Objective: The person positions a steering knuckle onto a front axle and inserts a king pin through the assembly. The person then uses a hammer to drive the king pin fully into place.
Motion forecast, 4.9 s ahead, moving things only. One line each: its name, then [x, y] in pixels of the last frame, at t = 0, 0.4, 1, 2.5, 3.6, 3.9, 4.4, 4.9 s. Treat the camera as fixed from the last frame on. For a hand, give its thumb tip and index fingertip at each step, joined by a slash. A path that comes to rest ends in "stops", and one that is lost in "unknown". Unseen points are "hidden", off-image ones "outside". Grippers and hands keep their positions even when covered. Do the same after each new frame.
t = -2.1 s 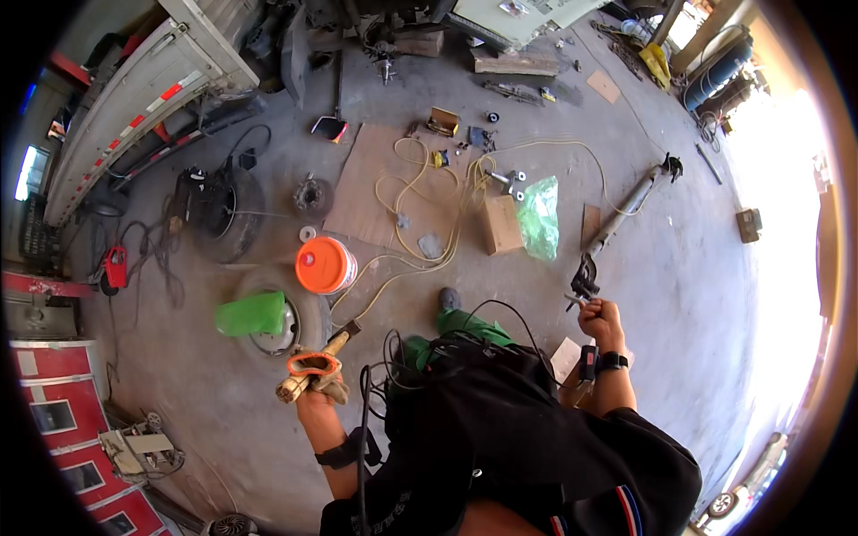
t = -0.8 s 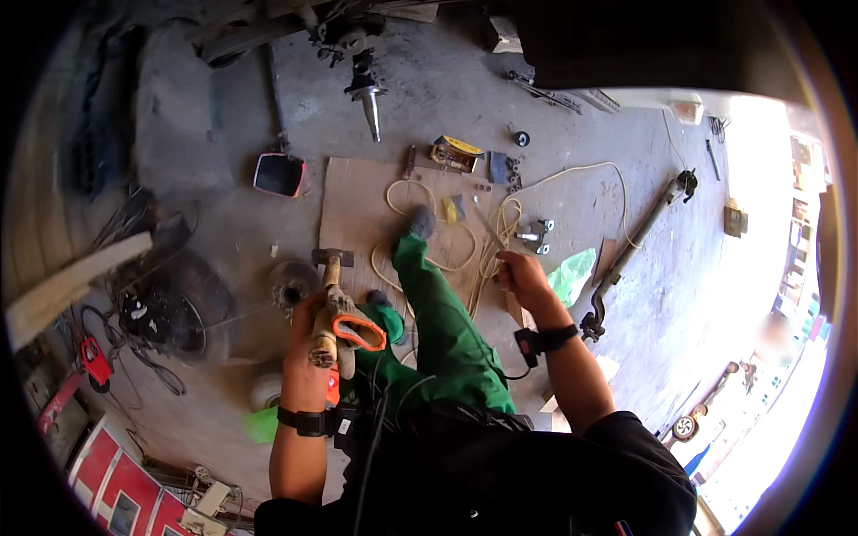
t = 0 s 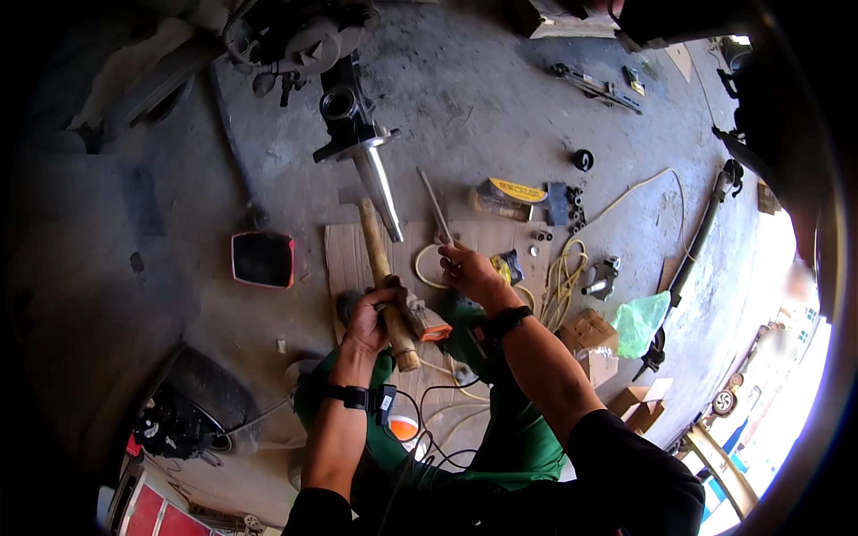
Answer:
wooden-handled hammer: [385, 281] [394, 263] [397, 227] [400, 230] [393, 221] [390, 220] [396, 228] [397, 229]
work glove with orange cuff: [421, 319] [419, 266] [426, 256] [421, 269] [411, 277] stops
steel rod: [436, 208] [404, 176] [395, 171] stops
left hand: [393, 289]/[398, 281] [392, 236]/[402, 231] [406, 236]/[414, 229] [420, 267]/[425, 260] [412, 268]/[417, 251] [408, 265]/[413, 246] [418, 267]/[424, 252] [419, 271]/[426, 254]
right hand: [447, 247]/[443, 245] [410, 194]/[409, 190] [380, 190]/[380, 199] [376, 201]/[381, 204] [373, 200]/[380, 199] [374, 199]/[377, 200] [377, 201]/[383, 203] [378, 202]/[385, 205]

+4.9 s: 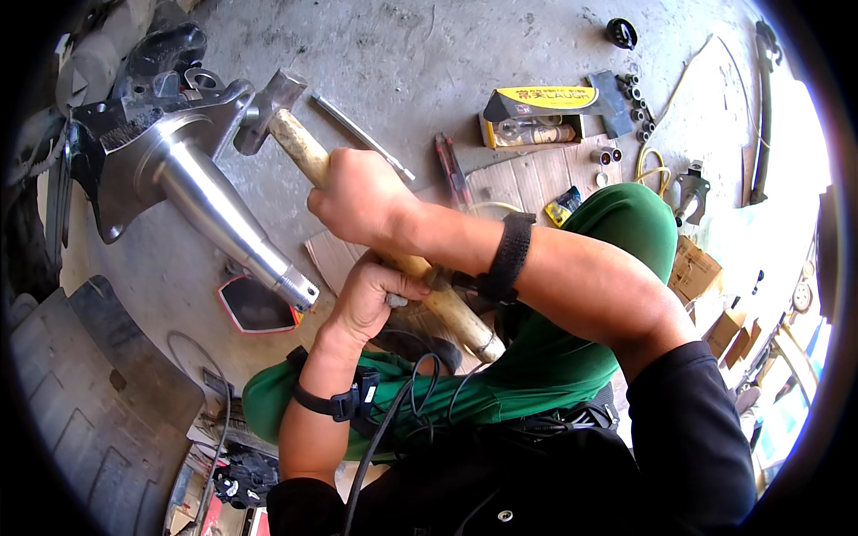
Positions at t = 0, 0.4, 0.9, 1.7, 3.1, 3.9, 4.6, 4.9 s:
wooden-handled hammer: [371, 228] [370, 224] [384, 217] [402, 223] [401, 250] stops
work glove with orange cuff: [409, 308] [406, 299] [350, 284] [288, 266] [257, 242] [257, 228] [256, 212] [263, 203]
left hand: [423, 289]/[430, 252] [425, 290]/[434, 259] [434, 281]/[443, 261] [350, 257]/[344, 258] [282, 187]/[282, 182] [219, 207]/[220, 176] [209, 195]/[200, 181] [214, 195]/[201, 180]
right hand: [322, 199]/[341, 196] [323, 198]/[346, 195] [330, 192]/[353, 191] [365, 196]/[380, 207] [341, 106]/[344, 111] [292, 172]/[287, 163] [309, 186]/[306, 188] [316, 131]/[324, 131]

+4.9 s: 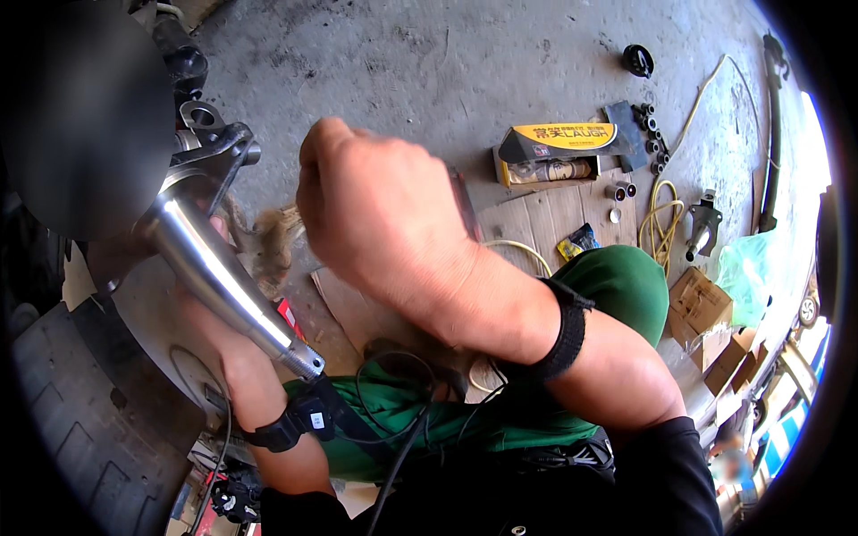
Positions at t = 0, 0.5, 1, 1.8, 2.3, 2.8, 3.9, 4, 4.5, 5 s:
work glove with orange cuff: [268, 241] [289, 224] [295, 234] [287, 228] hidden hidden hidden hidden [266, 266] [273, 269]
steering knuckle with shiny spindle: [172, 208] [168, 199] [175, 208] [167, 190] [171, 167] [167, 163] [171, 167] [165, 176] [187, 194] [191, 180]
left hand: [218, 231]/[205, 214] [216, 236]/[219, 214] [222, 219]/[220, 197] [204, 195]/[217, 168] [183, 186]/[217, 152] [208, 174]/[237, 145] [229, 178]/[248, 161] [216, 194]/[229, 178] [224, 216]/[223, 190] [234, 218]/[232, 192]
right hand: [322, 177]/[331, 175] [267, 154]/[257, 119] [280, 147]/[262, 129] [266, 151]/[262, 129] [250, 170]/[243, 123] [245, 178]/[240, 126] [237, 185]/[236, 136] [233, 181]/[231, 149] [273, 171]/[248, 115] [292, 195]/[275, 123]

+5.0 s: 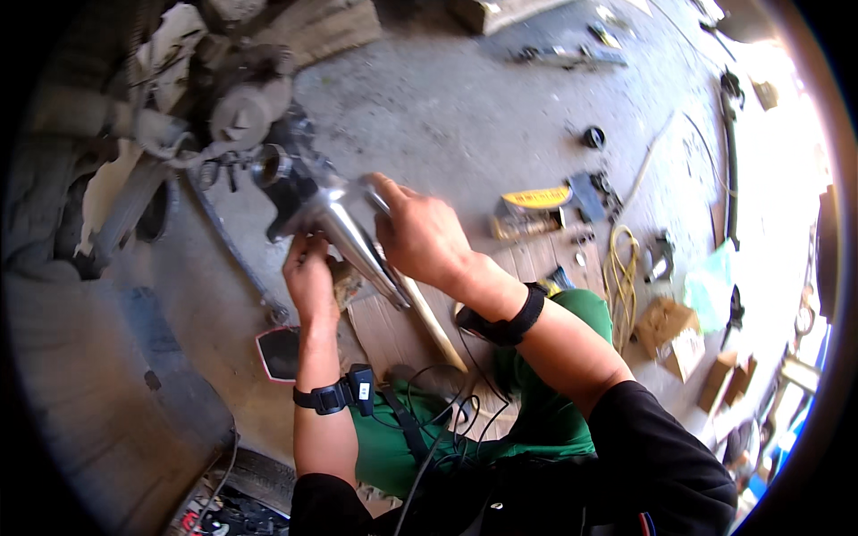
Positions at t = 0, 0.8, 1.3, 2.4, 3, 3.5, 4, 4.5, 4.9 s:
work glove with orange cuff: [345, 279] [525, 532] outside [744, 459] [757, 436] [762, 440] [757, 446] stops
left hand: [324, 238]/[319, 222] [493, 503]/[515, 479] [653, 535]/[653, 524] [749, 442]/[746, 447] [760, 421]/[758, 424] [764, 425]/[763, 427] [759, 432]/[759, 434] [761, 432]/[760, 434] [754, 432]/[753, 434]
right hand: [391, 220]/[382, 180] [556, 509]/[544, 478] outside/[667, 525] [746, 447]/[741, 441] [756, 425]/[752, 420] [764, 428]/[758, 424] [758, 436]/[752, 434] [762, 434]/[755, 433] [760, 420]/[754, 420]

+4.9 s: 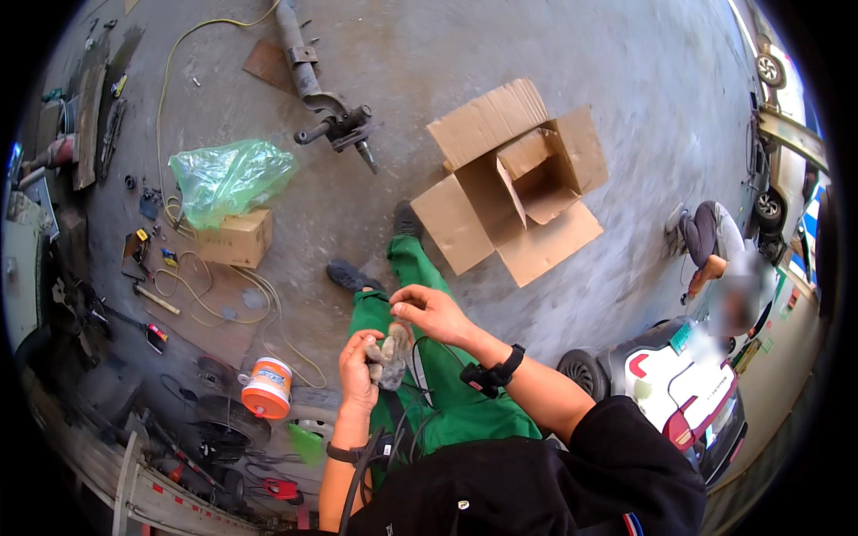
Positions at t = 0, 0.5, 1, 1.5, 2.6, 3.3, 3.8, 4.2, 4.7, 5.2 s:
work glove with orange cuff: [390, 355] [382, 323] [388, 291] [373, 284] [364, 281] [368, 269] [371, 263] [368, 255] [366, 250] [372, 242]
old axle with worn steering knuckle: [314, 91] [314, 91] [314, 91] [314, 91] [326, 104] [323, 106] [319, 101] [320, 100] [323, 102] [325, 105]
left hand: [369, 337]/[380, 337] [355, 285]/[374, 287] [388, 243]/[388, 240] [348, 165]/[346, 168] [300, 132]/[298, 128] [299, 136]/[296, 135] stops
right hand: [398, 307]/[394, 304] [380, 294]/[372, 294] [392, 281]/[384, 282] [372, 300]/[376, 282] [368, 292]/[375, 286] [372, 279]/[380, 273] [375, 273]/[382, 267] [373, 266]/[380, 261] [372, 260]/[380, 255] [374, 241]/[380, 237]

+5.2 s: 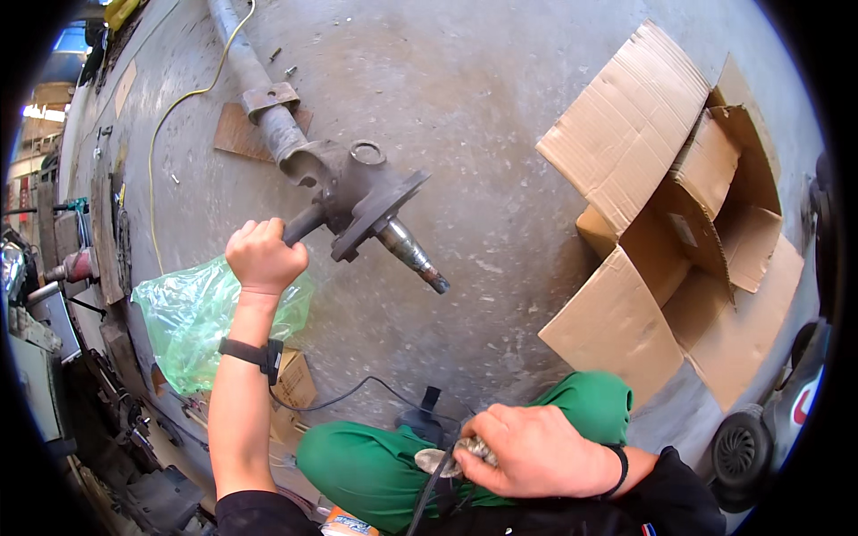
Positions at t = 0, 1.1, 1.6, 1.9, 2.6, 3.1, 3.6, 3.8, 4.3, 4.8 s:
work glove with orange cuff: [459, 457] [489, 432] [495, 422] [497, 422] [492, 445] outside hidden hidden hidden hidden
old axle with worn steering knuckle: [308, 163] [305, 167] [297, 175] [300, 175] [243, 198] hidden hidden hidden hidden hidden
left hand: [286, 241]/[280, 239] [292, 233]/[285, 233] [293, 231]/[288, 230] [294, 231]/[289, 229] [303, 244]/[291, 199] outside unknown
right hand: [463, 455]/[478, 438] [499, 428]/[518, 415] [502, 415]/[521, 404] [504, 415]/[522, 404] [495, 436]/[518, 426] outside unknown

